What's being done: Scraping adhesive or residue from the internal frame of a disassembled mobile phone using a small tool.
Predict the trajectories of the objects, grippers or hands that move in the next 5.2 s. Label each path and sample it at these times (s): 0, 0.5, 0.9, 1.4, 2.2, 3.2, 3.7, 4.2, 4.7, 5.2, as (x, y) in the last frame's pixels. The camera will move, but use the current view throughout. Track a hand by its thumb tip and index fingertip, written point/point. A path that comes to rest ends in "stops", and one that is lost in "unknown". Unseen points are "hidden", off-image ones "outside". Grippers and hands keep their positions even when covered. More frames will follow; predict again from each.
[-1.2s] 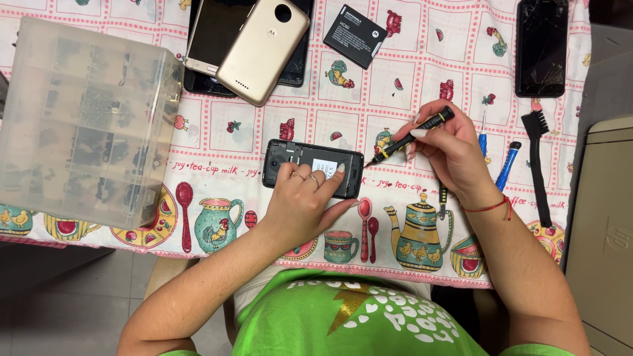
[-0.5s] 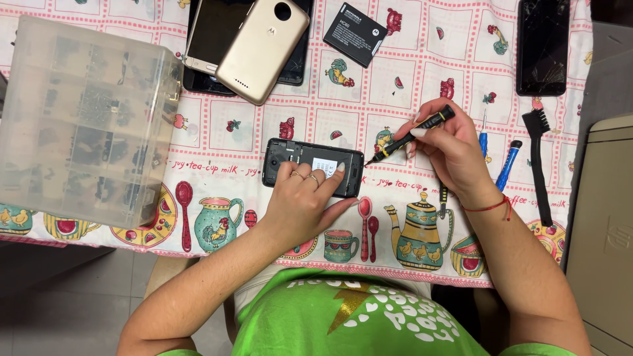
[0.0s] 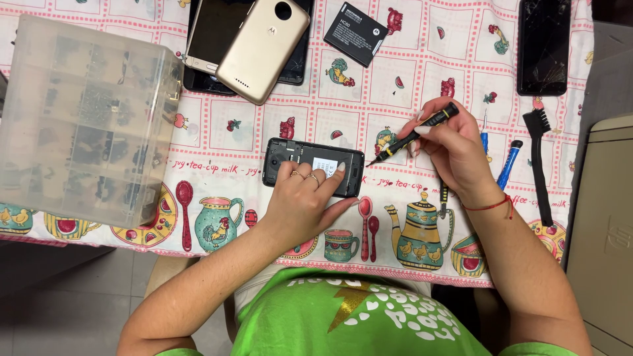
black and yellow precision screwdriver: (412, 135) (412, 134) (411, 136) (410, 136) (411, 139) (411, 155) (412, 161) (412, 166) stops
right hand: (420, 128)/(423, 115) (422, 128)/(426, 114) (420, 131)/(423, 116) (418, 132)/(421, 117) (415, 136)/(423, 121) (404, 157)/(414, 147) (387, 170)/(412, 158) (389, 172)/(418, 168) (394, 172)/(415, 168) (406, 174)/(401, 168)

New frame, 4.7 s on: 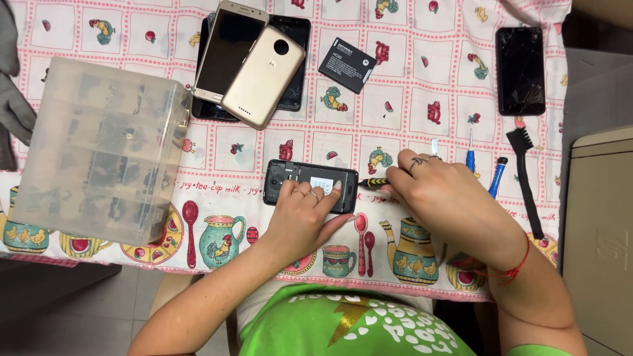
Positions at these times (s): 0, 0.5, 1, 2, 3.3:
black and yellow precision screwdriver: (404, 182) (403, 185) (404, 187) (402, 184) (407, 169)
right hand: (387, 190)/(406, 186) (398, 192)/(393, 186) (394, 194)/(397, 189) (393, 192)/(390, 189) (397, 179)/(399, 173)

